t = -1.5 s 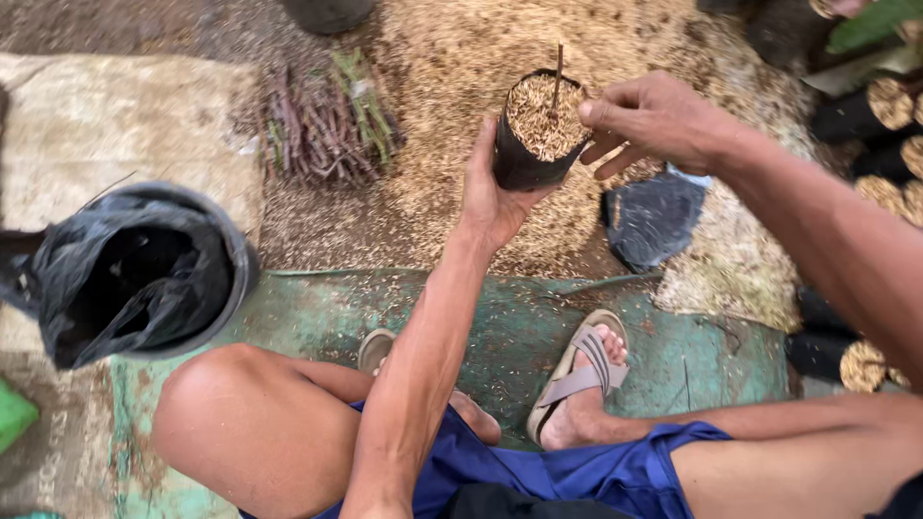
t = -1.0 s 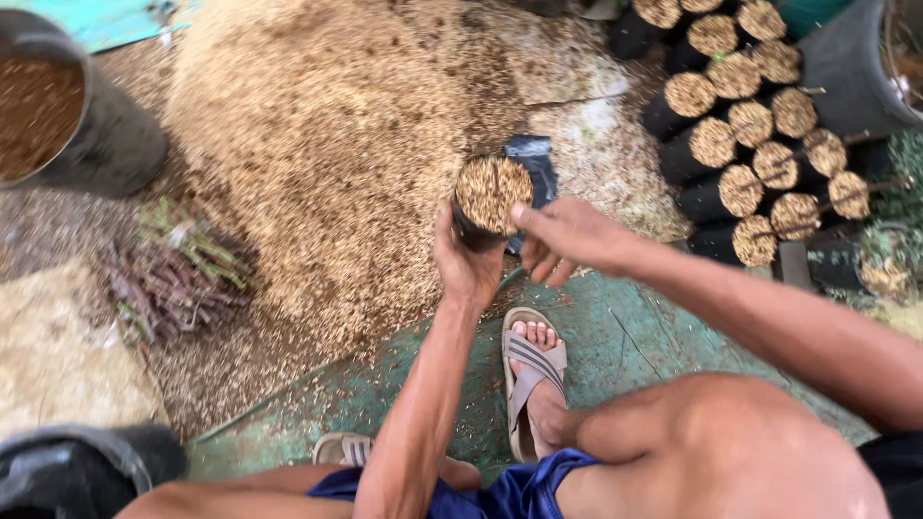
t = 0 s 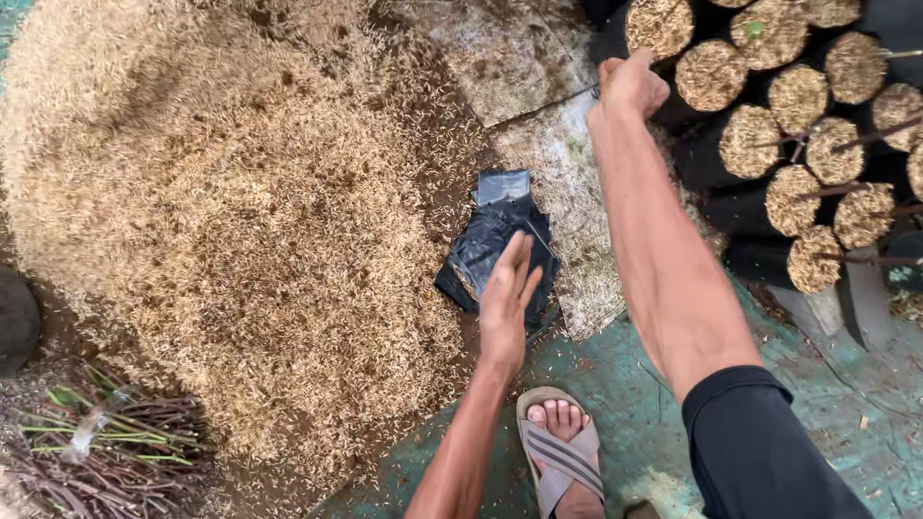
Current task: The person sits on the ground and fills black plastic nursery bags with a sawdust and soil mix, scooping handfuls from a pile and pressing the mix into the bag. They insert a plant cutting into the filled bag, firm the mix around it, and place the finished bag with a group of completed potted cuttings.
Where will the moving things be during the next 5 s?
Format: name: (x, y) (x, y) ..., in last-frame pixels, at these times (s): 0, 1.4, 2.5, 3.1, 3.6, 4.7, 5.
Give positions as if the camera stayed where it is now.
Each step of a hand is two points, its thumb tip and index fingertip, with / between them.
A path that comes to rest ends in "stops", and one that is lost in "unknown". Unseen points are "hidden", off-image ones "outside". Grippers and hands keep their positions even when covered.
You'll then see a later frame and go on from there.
black plastic nursery bag: hidden hidden (402, 283) outside outside outside outside
left hand: (503, 261)/(517, 230) (570, 124)/(555, 101) outside/(235, 501) outside outside outside outside
right hand: (646, 43)/(621, 64) (600, 195)/(606, 189) (422, 265)/(422, 269) outside outside outside outside

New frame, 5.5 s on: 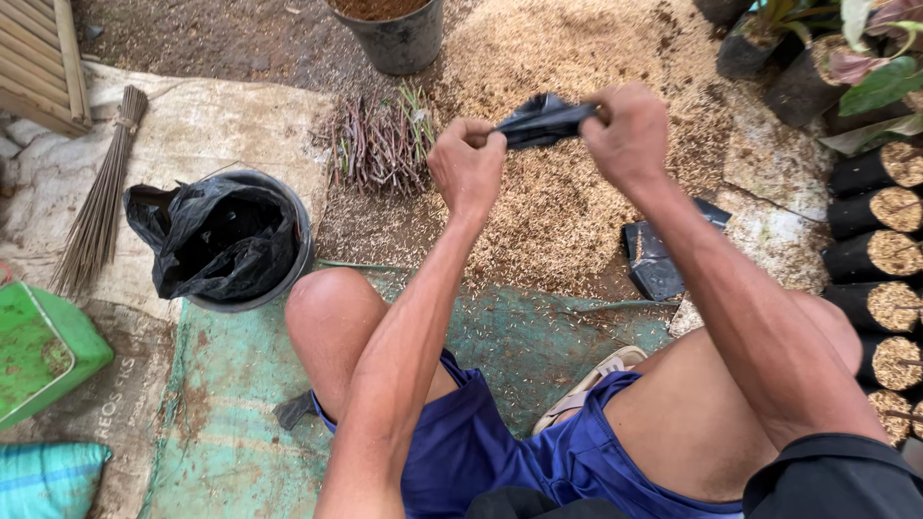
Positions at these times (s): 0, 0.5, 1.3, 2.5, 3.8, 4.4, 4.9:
black plastic nursery bag: (544, 123) (543, 115) (564, 86) (610, 69) (528, 141) (486, 125) (484, 137)
left hand: (500, 140)/(496, 133) (494, 123)/(488, 99) (540, 110)/(535, 84) (583, 119)/(591, 72) (494, 108)/(487, 125) (440, 100)/(445, 124) (451, 122)/(456, 116)
right hand: (586, 117)/(583, 106) (599, 104)/(600, 99) (552, 117)/(549, 117) (609, 58)/(606, 62) (548, 223)/(534, 201) (538, 214)/(537, 212) (464, 252)/(454, 227)

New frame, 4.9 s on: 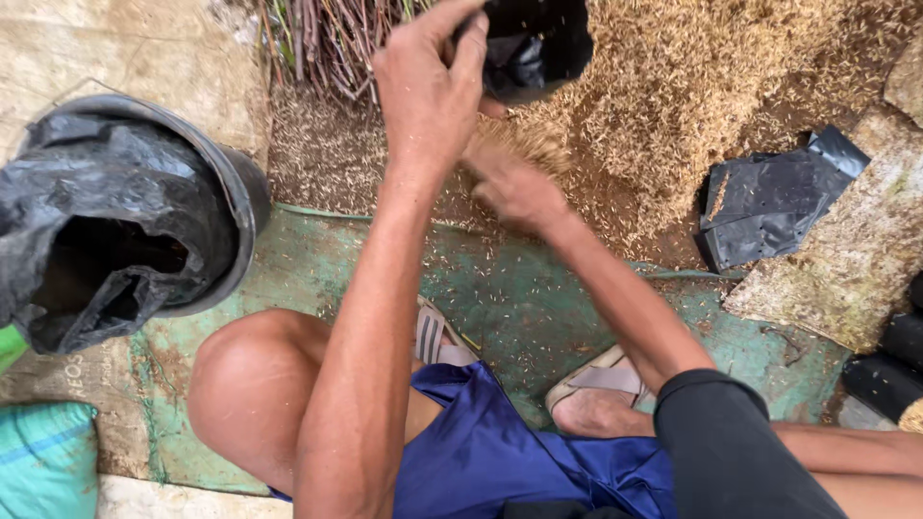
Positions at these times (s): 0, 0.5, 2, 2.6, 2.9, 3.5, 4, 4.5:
black plastic nursery bag: (531, 48) (537, 97) (536, 101) (538, 105) (540, 112) (534, 111) (528, 119) (520, 113)
handful of sawdust and soil mix: hidden hidden hidden (625, 65) (571, 85) hidden hidden hidden
left hand: (471, 18)/outside (514, 75)/(512, 73) (526, 91)/(522, 101) (519, 95)/(523, 105) (520, 92)/(522, 102) (513, 112)/(518, 91) (497, 124)/(503, 80) (505, 115)/(512, 79)
right hand: (476, 189)/(463, 150) (627, 25)/outside (606, 77)/(629, 28) (696, 17)/(636, 14) (622, 33)/(597, 35) (589, 101)/(591, 104) (583, 102)/(582, 99) (550, 121)/(542, 120)

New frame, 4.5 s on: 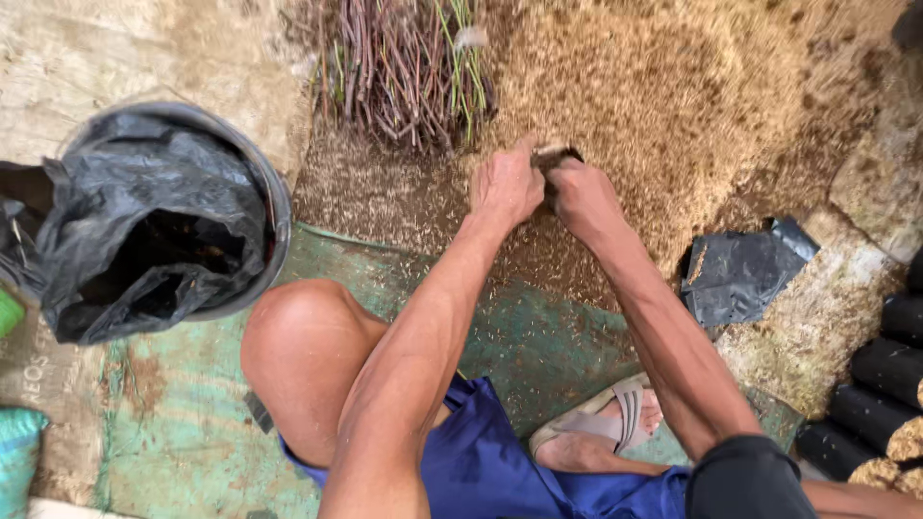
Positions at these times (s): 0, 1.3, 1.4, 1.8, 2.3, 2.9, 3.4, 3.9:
black plastic nursery bag: (554, 170) (149, 164) stops
left hand: (525, 169)/(534, 140) (664, 75)/(656, 111) (668, 72)/(658, 109) (655, 77)/(638, 109) (683, 86)/(657, 116) (689, 71)/(658, 116) (692, 66)/(662, 91) (703, 61)/(666, 83)
right hand: (562, 180)/(554, 177) (400, 3)/(396, 4) (391, 31)/(389, 30) (373, 38)/(374, 40) (363, 46)/(368, 39) (376, 35)/(375, 28) (373, 39)/(377, 38) (383, 36)/(383, 41)

